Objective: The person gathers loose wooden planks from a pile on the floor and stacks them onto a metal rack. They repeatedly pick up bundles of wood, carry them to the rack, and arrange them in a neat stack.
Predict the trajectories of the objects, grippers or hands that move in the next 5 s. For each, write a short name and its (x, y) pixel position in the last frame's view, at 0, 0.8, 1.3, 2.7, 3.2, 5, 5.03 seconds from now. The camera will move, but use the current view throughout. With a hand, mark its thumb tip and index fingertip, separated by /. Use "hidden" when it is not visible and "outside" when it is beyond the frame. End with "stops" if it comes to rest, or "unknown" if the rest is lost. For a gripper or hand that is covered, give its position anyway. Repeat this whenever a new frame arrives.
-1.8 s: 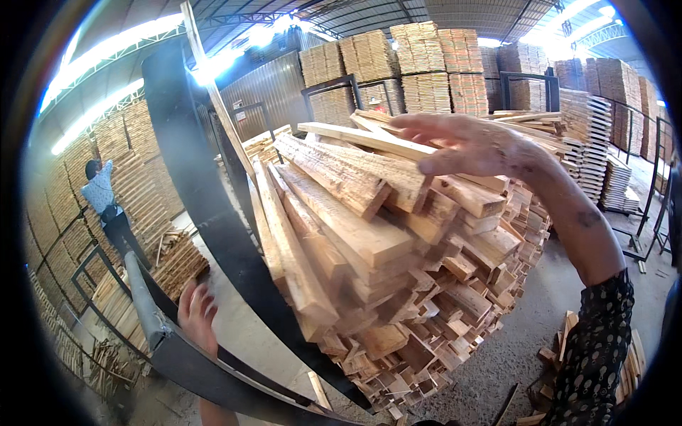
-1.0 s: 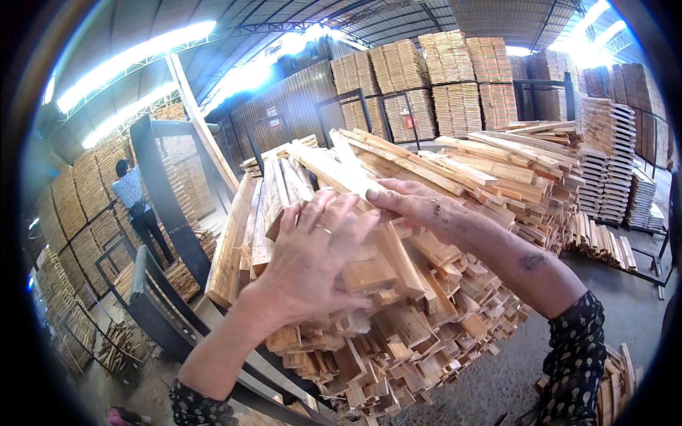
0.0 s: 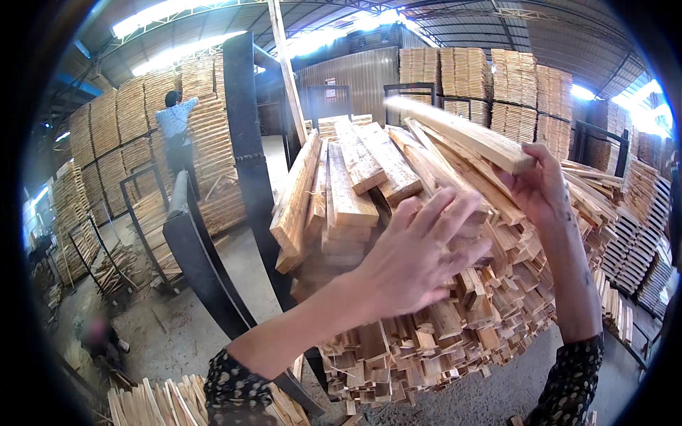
thick pale wooden plank: (458, 130) (223, 110) (266, 107) (313, 113) (293, 4) (251, 23) (251, 25)
long narrow wooden slat: (289, 75) (289, 75) hidden hidden hidden (313, 79) (315, 80)
left hand: (450, 283)/(489, 227) (242, 102)/(194, 61) (281, 87)/(253, 66) (251, 42)/(241, 41) (236, 197)/(242, 194) (333, 138)/(327, 130) (333, 138)/(327, 130)
right hand: (523, 143)/(509, 148) (289, 246)/(297, 218) (318, 233)/(305, 203) (278, 76)/(295, 85) (301, 75)/(304, 84) (304, 142)/(316, 135) (302, 147)/(312, 137)

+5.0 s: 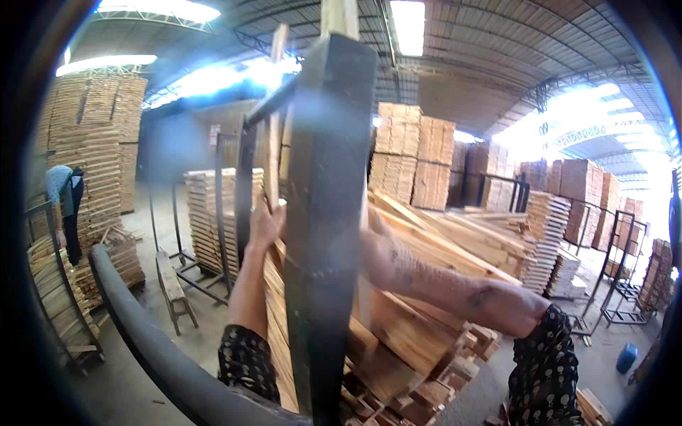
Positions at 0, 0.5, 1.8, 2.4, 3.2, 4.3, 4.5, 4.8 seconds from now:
thick pale wooden plank: (340, 21) (375, 194) (382, 186) stops
flat tan wooden plank: hidden hidden (431, 245) (440, 241) (334, 243) (323, 261) stops
pair of rough wooden planks: (405, 250) (405, 250) (405, 250) (405, 250) (405, 250) (406, 205) (346, 221) (341, 246)
left hand: (275, 204)/(265, 192) (271, 203)/(262, 190) (205, 304)/(206, 296) (126, 421)/(120, 408) (152, 425)/(147, 413) unknown
right hand: (332, 235)/(321, 216) (355, 271)/(331, 222) (448, 256)/(445, 238) (477, 274)/(463, 248) (345, 212)/(337, 192) (371, 178)/(360, 175) (308, 204)/(306, 197) (305, 187)/(301, 198)

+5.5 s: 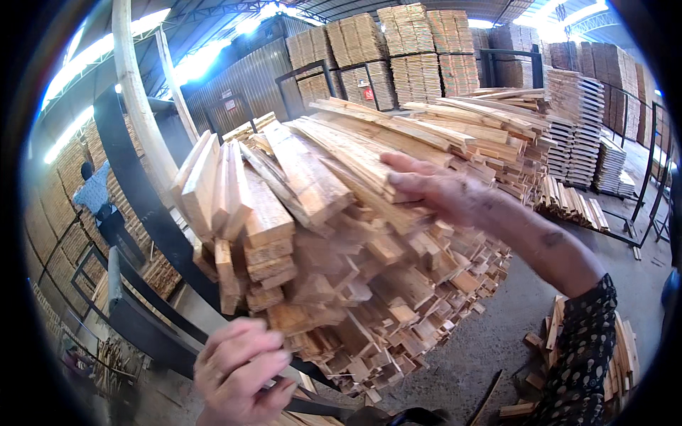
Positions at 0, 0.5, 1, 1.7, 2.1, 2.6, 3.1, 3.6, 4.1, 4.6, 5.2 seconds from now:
wide pale wooden board: (346, 154) (367, 149) (315, 127) hidden hidden hidden hidden hidden hidden hidden hidden
left hand: (313, 359)/(300, 340) (346, 203)/(361, 162) (289, 173)/(279, 151) (289, 219)/(288, 191) (458, 368)/(467, 359) outside/(458, 424) outside outside outside outside outside
right hand: (403, 180)/(402, 169) (402, 169)/(392, 144) (328, 137)/(329, 118) (409, 272)/(405, 272) outside unknown

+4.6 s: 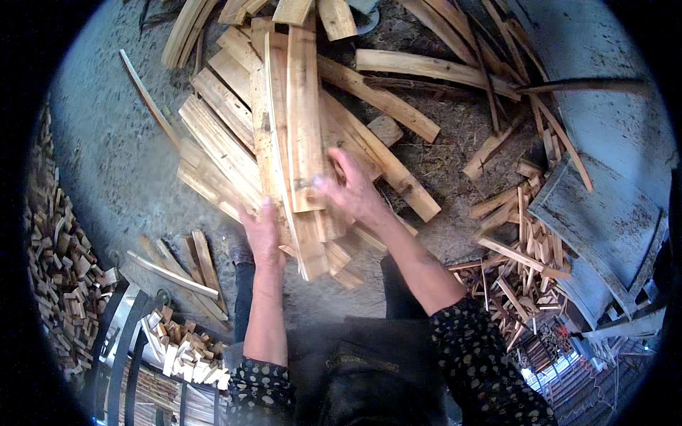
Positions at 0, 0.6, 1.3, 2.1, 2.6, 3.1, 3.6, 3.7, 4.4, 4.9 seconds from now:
bundle of wooden planks: (293, 144) (290, 141) (300, 292) (125, 283) (150, 272) (67, 293) hidden hidden hidden hidden
left hand: (266, 200)/(251, 195) (291, 210)/(264, 201) (345, 384)/(319, 337) (123, 309)/(139, 274) (144, 266)/(157, 250) (70, 343)/(74, 282) unknown
right hand: (317, 183)/(334, 152) (304, 179)/(332, 153) (347, 358)/(369, 278) (131, 268)/(157, 268) (162, 272)/(170, 272) (76, 326)/(77, 277) unknown

